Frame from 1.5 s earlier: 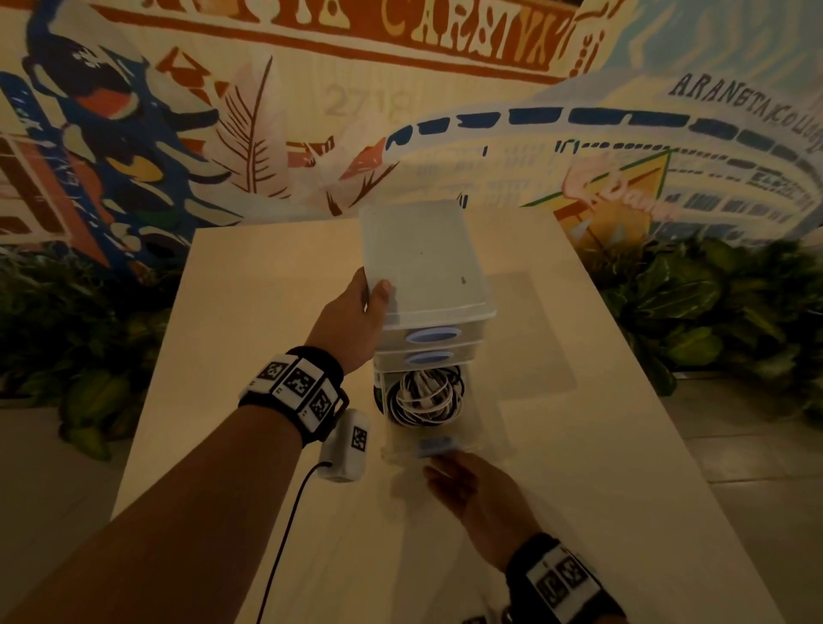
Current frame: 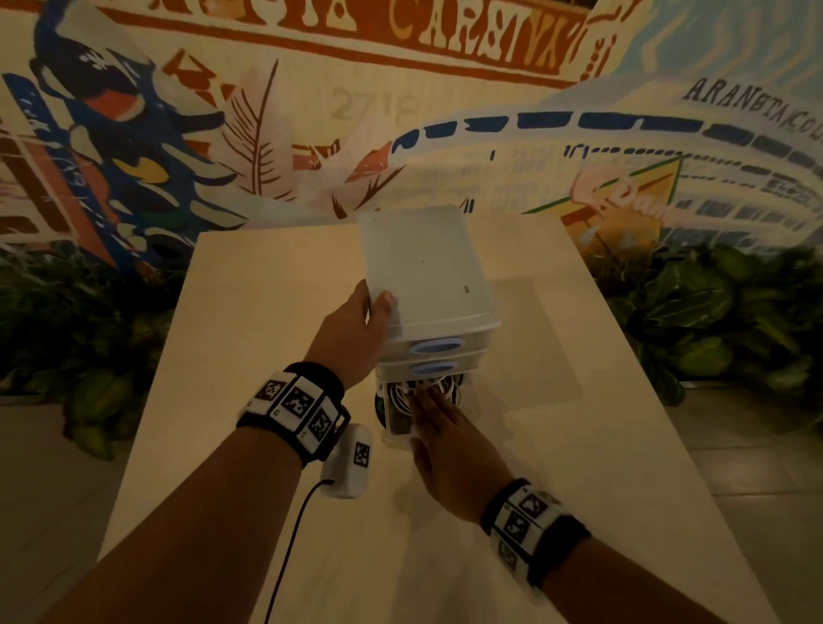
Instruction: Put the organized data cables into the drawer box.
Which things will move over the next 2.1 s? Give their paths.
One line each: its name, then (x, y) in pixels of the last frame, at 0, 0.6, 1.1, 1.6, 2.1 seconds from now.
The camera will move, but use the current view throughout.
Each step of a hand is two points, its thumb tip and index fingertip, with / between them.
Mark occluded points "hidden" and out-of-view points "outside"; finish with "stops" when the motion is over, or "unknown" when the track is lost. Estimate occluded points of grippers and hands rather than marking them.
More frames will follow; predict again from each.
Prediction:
clear plastic drawer with blue handle: (422, 412) (421, 409) (429, 412) (428, 403) (427, 393)
right hand: (414, 438)/(414, 392) (420, 434)/(410, 390) (440, 450)/(426, 443) (443, 424)/(436, 409) (436, 406)/(433, 389)

